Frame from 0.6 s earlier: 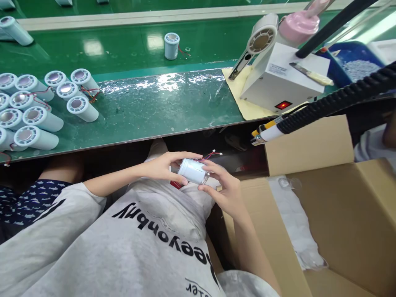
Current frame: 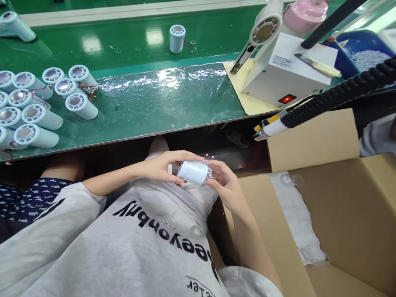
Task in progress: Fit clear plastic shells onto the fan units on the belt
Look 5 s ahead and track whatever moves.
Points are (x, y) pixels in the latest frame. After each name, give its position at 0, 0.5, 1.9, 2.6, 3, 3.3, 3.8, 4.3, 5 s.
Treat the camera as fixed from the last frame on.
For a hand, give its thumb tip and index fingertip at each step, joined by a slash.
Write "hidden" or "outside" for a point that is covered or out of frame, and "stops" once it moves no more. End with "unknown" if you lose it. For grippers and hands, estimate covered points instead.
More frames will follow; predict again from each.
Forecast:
light blue fan unit with wires: (194, 172) (195, 173) (196, 175) (171, 146) (189, 165) (214, 174) (198, 159) (202, 162) (193, 168)
clear plastic shell: (199, 174) (201, 176) (215, 184) (250, 187) outside hidden hidden hidden hidden
left hand: (186, 187)/(207, 161) (185, 188)/(206, 162) (184, 191)/(208, 160) (170, 144)/(174, 139) (193, 156)/(195, 162) (218, 163)/(222, 174) (198, 148)/(207, 154) (206, 148)/(206, 155) (200, 179)/(203, 163)
right hand: (204, 179)/(203, 164) (211, 165)/(201, 169) (233, 170)/(212, 178) (293, 187)/(252, 185) outside outside (306, 242)/(305, 244) unknown

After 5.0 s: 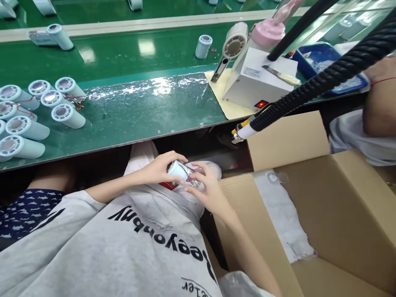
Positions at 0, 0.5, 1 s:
light blue fan unit with wires: (179, 172) (185, 170) (186, 176)
left hand: (185, 182)/(188, 167) (184, 184)/(195, 162) (181, 191)/(199, 167)
right hand: (186, 183)/(186, 183) (190, 182)/(191, 173) (191, 189)/(196, 171)

